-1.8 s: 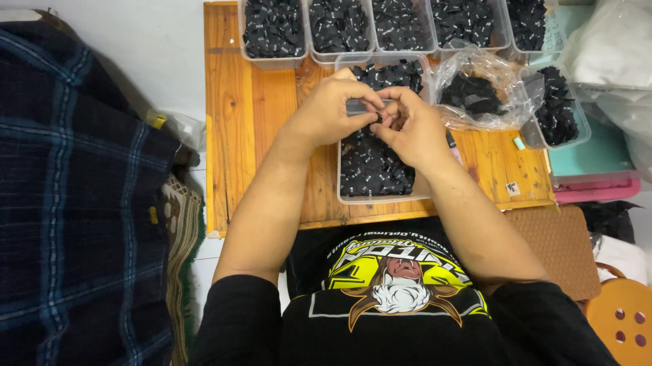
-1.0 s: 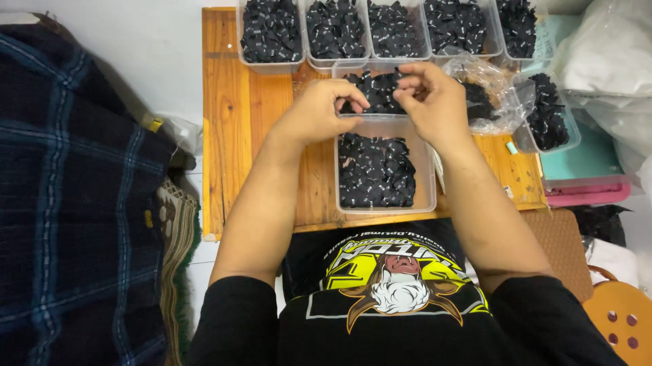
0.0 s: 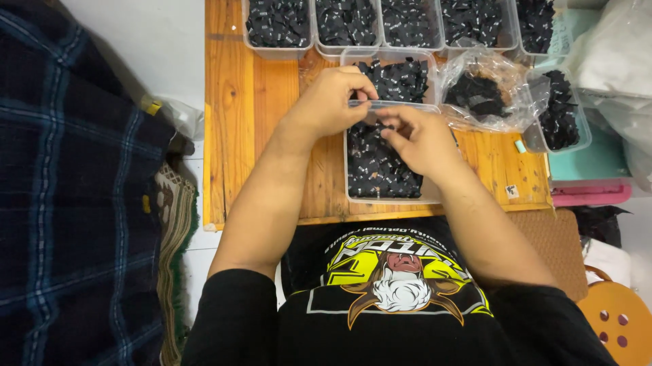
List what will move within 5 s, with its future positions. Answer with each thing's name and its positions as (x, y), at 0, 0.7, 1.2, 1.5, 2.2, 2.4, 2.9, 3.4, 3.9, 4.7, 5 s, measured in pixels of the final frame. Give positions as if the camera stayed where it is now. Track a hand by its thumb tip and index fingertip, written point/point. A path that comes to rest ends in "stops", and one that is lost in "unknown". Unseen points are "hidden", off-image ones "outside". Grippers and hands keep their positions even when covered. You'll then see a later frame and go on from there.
small black fabric label: (383, 126) (385, 115) (388, 108) (387, 105) hidden hidden hidden hidden hidden hidden hidden
left hand: (368, 103)/(375, 103) (385, 121)/(378, 113) (383, 110)/(382, 104) (382, 105)/(379, 101) (378, 94)/(374, 94) (377, 92)/(371, 92) (378, 94)/(374, 94) (383, 98)/(378, 92) (392, 104)/(386, 98) (381, 101)/(385, 84) (380, 132)/(373, 126)
right hand: (384, 134)/(377, 114) (386, 124)/(390, 96) (392, 119)/(396, 93) (397, 118)/(400, 91) (412, 89)/(417, 67) (399, 97)/(401, 81) (395, 101)/(397, 99) (391, 103)/(391, 90) (386, 109)/(391, 106) (389, 98)/(389, 89) (400, 94)/(399, 97)

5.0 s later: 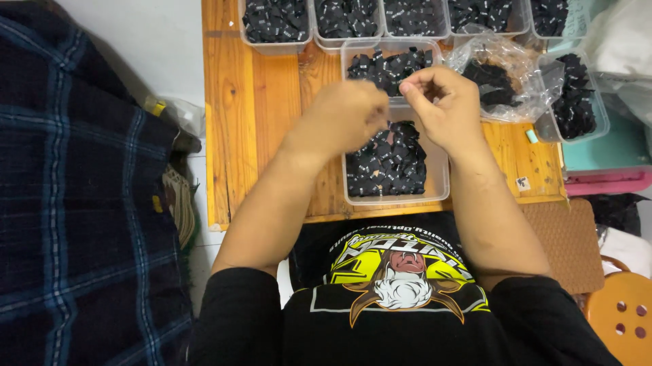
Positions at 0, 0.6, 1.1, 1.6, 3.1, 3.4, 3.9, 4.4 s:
small black fabric label: hidden hidden hidden hidden hidden (393, 130) (402, 116) (402, 115)
left hand: (384, 126)/(377, 120) (384, 142)/(383, 141) (389, 99)/(390, 80) (390, 94)/(397, 87) (391, 108)/(383, 107) (389, 99)/(397, 98) (401, 121)/(403, 110) (400, 116)/(401, 111)
right hand: (404, 86)/(403, 89) (402, 92)/(403, 88) (407, 87)/(408, 77) (403, 94)/(402, 80) (400, 128)/(403, 118) (399, 156)/(399, 149) (399, 122)/(400, 118) (400, 125)/(405, 100)

